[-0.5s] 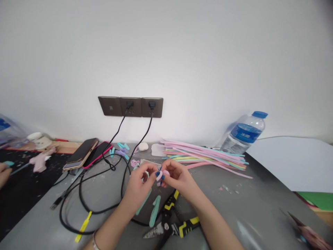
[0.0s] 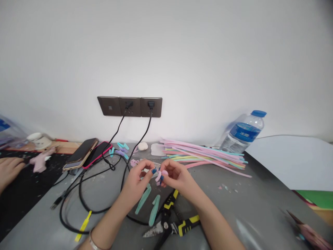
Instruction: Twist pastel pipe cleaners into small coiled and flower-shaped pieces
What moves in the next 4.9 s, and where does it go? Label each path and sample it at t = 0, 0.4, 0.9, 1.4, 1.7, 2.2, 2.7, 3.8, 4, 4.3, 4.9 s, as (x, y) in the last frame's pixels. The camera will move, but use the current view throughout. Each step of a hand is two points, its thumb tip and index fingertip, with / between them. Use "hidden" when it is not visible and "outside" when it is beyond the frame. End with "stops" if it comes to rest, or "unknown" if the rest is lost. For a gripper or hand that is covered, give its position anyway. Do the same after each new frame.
small twisted pink pipe cleaner piece: (161, 174) (160, 168) (161, 168) (158, 170) (158, 169) (156, 168) (155, 171) stops
left hand: (155, 169)/(154, 172) (153, 170)/(154, 169) (156, 170)/(156, 167) (161, 175)/(159, 167) (160, 172)/(159, 169) (158, 170)/(157, 168) (159, 172)/(155, 175) (158, 174)/(160, 172) (157, 174)/(158, 170) (154, 172)/(156, 170) (155, 172)/(156, 173)
right hand: (159, 172)/(161, 173) (161, 168)/(159, 165) (162, 167)/(158, 163) (161, 172)/(157, 163) (162, 171)/(163, 169) (159, 172)/(160, 172) (158, 176)/(159, 177) (159, 170)/(161, 173) (159, 169)/(161, 172) (159, 167)/(165, 170) (160, 168)/(161, 170)

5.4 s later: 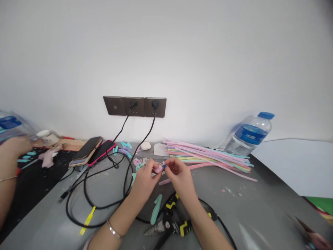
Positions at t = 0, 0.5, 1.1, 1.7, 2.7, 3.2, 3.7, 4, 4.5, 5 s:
small twisted pink pipe cleaner piece: (159, 169) (159, 169) (157, 174) (159, 177) (156, 172) (156, 174) (156, 174) (157, 173) (163, 163) (160, 165)
left hand: (159, 169)/(158, 171) (158, 170)/(157, 171) (160, 176)/(158, 175) (164, 180)/(159, 178) (161, 174)/(156, 173) (160, 175)/(156, 175) (161, 176)/(156, 175) (162, 176)/(157, 172) (154, 167)/(158, 167) (158, 169)/(158, 167)
right hand: (166, 167)/(165, 165) (168, 173)/(164, 173) (162, 172)/(164, 170) (162, 174)/(166, 175) (162, 172)/(159, 171) (160, 173)/(159, 174) (160, 172)/(158, 172) (160, 172)/(159, 172) (167, 163)/(168, 162) (163, 166)/(164, 167)

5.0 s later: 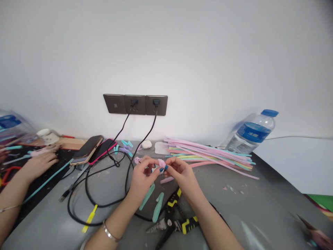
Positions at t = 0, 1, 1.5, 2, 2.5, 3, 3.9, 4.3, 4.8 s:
left hand: (160, 168)/(160, 166) (160, 169)/(160, 169) (157, 165)/(161, 166) (158, 168)/(162, 168) (156, 167)/(160, 167) (156, 168)/(159, 168) (154, 165)/(157, 168) (149, 162)/(153, 164) (154, 165)/(158, 164)
right hand: (164, 164)/(165, 165) (165, 170)/(168, 170) (168, 168)/(171, 171) (167, 167)/(171, 171) (169, 170)/(171, 175) (167, 171)/(169, 176) (165, 169)/(164, 169) (167, 165)/(169, 166) (167, 164)/(168, 165)

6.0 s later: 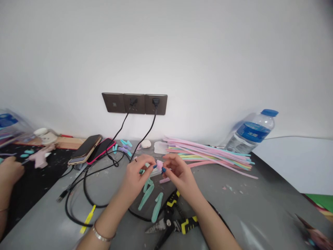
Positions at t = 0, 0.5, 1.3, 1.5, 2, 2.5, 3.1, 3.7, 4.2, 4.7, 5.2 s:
small twisted pink pipe cleaner piece: (160, 165) (162, 168) (163, 167) (164, 164) (165, 166) (168, 171) (165, 169) (164, 168) stops
left hand: (152, 164)/(156, 166) (153, 166)/(156, 167) (154, 166)/(156, 163) (161, 174)/(158, 168) (158, 169)/(161, 171) (160, 173)/(162, 176) (157, 172)/(158, 176) (157, 171)/(157, 177) (163, 178)/(161, 169) (158, 170)/(157, 166) (157, 170)/(160, 173)
right hand: (164, 167)/(164, 161) (163, 170)/(166, 170) (164, 167)/(167, 168) (164, 166)/(168, 167) (164, 169)/(168, 169) (167, 173)/(173, 174) (166, 172)/(168, 171) (165, 172)/(166, 169) (166, 166)/(162, 166) (164, 165)/(164, 167) (164, 169)/(167, 168)

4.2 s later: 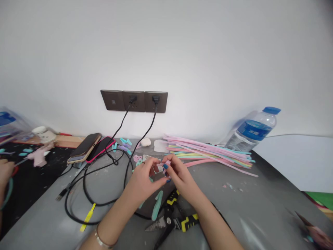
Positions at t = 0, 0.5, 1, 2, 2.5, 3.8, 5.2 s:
left hand: (163, 176)/(160, 167) (158, 169)/(157, 165) (157, 169)/(160, 171) (158, 170)/(158, 174) (157, 167)/(152, 166) (162, 172)/(159, 170) (160, 167)/(159, 167)

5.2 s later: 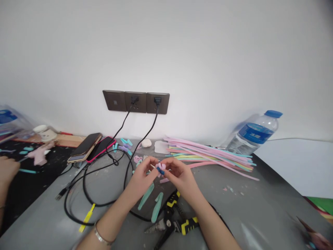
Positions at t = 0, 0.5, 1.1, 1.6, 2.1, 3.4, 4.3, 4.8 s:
right hand: (161, 169)/(161, 166) (164, 166)/(166, 166) (162, 168)/(162, 167) (162, 167)/(162, 166) (164, 167)/(161, 162) (163, 169)/(158, 165) (164, 167)/(165, 167) (165, 165)/(170, 170)

